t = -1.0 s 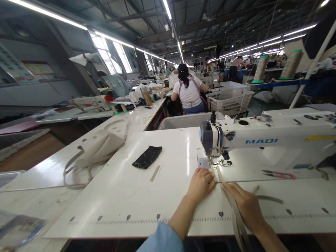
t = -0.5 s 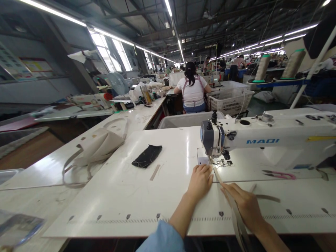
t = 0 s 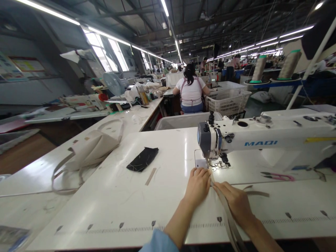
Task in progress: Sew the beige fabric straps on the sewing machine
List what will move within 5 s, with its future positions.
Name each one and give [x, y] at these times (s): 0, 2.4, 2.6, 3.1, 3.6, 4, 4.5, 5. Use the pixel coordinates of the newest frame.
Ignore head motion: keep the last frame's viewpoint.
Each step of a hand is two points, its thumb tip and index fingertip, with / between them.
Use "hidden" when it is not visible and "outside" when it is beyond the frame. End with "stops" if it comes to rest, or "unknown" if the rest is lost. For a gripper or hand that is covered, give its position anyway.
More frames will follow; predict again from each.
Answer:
beige fabric strap: [227, 210] [213, 193] [213, 194] [214, 194] [225, 210] [223, 210] [227, 213] [227, 215]
beige fabric strap: [237, 232] [237, 232] [237, 232] [237, 232] [237, 232] [237, 232] [248, 222] [257, 226]
beige fabric strap: [256, 193] [256, 193] [256, 193] [256, 193] [256, 193] [256, 193] [256, 193] [255, 211]
left hand: [210, 179]/[213, 174] [209, 187]/[210, 181] [209, 188]/[210, 182] [209, 187]/[210, 182] [213, 185]/[214, 180] stops
right hand: [218, 190]/[214, 184] [216, 192]/[210, 186] [215, 192]/[210, 186] [214, 193]/[210, 187] [216, 191]/[214, 186] [221, 188]/[215, 182] [233, 192]/[232, 181] [238, 196]/[233, 188]

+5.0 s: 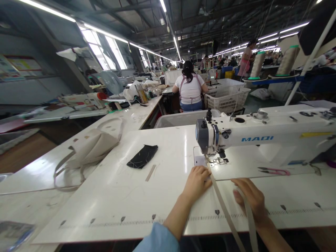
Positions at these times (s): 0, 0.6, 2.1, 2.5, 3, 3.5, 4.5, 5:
beige fabric strap: [224, 208] [220, 209] [216, 187] [212, 178] hidden hidden hidden hidden
beige fabric strap: [250, 216] [237, 209] [236, 207] [233, 205] [224, 200] [218, 202] [220, 200] [216, 193]
beige fabric strap: [251, 208] [244, 222] [234, 216] [233, 212] [229, 211] [223, 209] [224, 214] [222, 203]
left hand: [211, 180]/[212, 175] [210, 180]/[213, 174] [211, 181]/[211, 177] [210, 182]/[211, 178] [209, 176]/[210, 168] [208, 175]/[210, 169] [208, 180]/[210, 177] [208, 181]/[209, 178]
right hand: [234, 190]/[230, 183] [228, 181]/[225, 170] [228, 188]/[223, 177] [228, 189]/[222, 178] [224, 189]/[216, 183] [217, 182]/[211, 180] [212, 188]/[210, 181] [212, 189]/[209, 184]

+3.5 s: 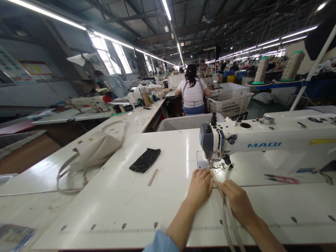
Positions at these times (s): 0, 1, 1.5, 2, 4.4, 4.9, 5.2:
beige fabric strap: [223, 210] [226, 209] [222, 201] [220, 198] [223, 205] [225, 214] [224, 215]
beige fabric strap: [232, 220] [234, 220] [229, 208] [225, 199] hidden [236, 223] [240, 221]
left hand: [212, 181]/[215, 174] [213, 186]/[215, 183] [213, 188]/[214, 185] [212, 189]/[213, 184] [216, 196]/[214, 189] [215, 187]/[216, 183] [215, 187]/[216, 183]
right hand: [222, 189]/[216, 187] [218, 195]/[215, 188] stops

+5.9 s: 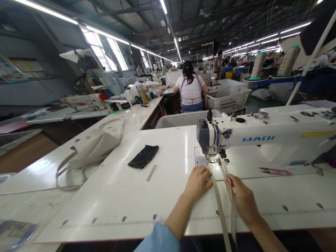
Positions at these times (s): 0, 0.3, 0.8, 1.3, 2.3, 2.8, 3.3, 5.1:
beige fabric strap: [220, 207] [221, 203] [216, 185] [211, 172] hidden hidden hidden hidden
beige fabric strap: [234, 210] [239, 210] [235, 214] [231, 206] [224, 203] [223, 202] [220, 201] [212, 190]
left hand: [211, 180]/[213, 177] [211, 181]/[212, 178] [213, 181]/[214, 177] [214, 181]/[212, 178] [209, 175]/[212, 170] [208, 175]/[211, 168] [207, 176]/[211, 169] [208, 187]/[208, 180]
right hand: [228, 185]/[226, 177] [228, 191]/[224, 182] [221, 185]/[219, 182] [221, 185]/[218, 179] [214, 180]/[211, 178] [213, 180]/[211, 177] [214, 182]/[210, 179] [209, 188]/[208, 183]

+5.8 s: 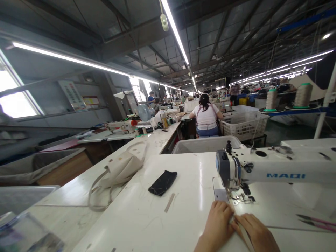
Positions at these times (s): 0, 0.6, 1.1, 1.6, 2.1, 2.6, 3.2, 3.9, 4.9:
beige fabric strap: [243, 234] [247, 237] [246, 236] [246, 236] [245, 235] [246, 236] [251, 245] [246, 227] [234, 207]
left hand: [234, 225]/[236, 216] [234, 224]/[237, 215] [234, 224]/[237, 216] [234, 225]/[237, 216] [234, 225]/[237, 218] [235, 225]/[237, 216] [236, 221]/[238, 213] [238, 220]/[240, 211] [231, 211]/[238, 207]
right hand: [236, 228]/[235, 220] [236, 226]/[236, 224] [237, 225]/[237, 224] [237, 226]/[236, 222] [238, 227]/[236, 222] [239, 227]/[237, 224] [240, 225]/[238, 223] [242, 223]/[240, 222] [242, 217]/[243, 224]

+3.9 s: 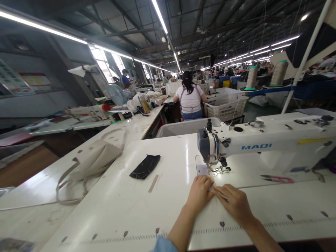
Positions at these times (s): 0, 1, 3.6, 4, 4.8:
beige fabric strap: [220, 195] [211, 182] hidden hidden hidden
bunch of beige fabric straps: hidden hidden [237, 235] [209, 229] [199, 237]
left hand: [214, 191]/[216, 184] [208, 185]/[215, 180] [221, 195]/[220, 178] [197, 193]/[198, 183] [193, 209]/[202, 216]

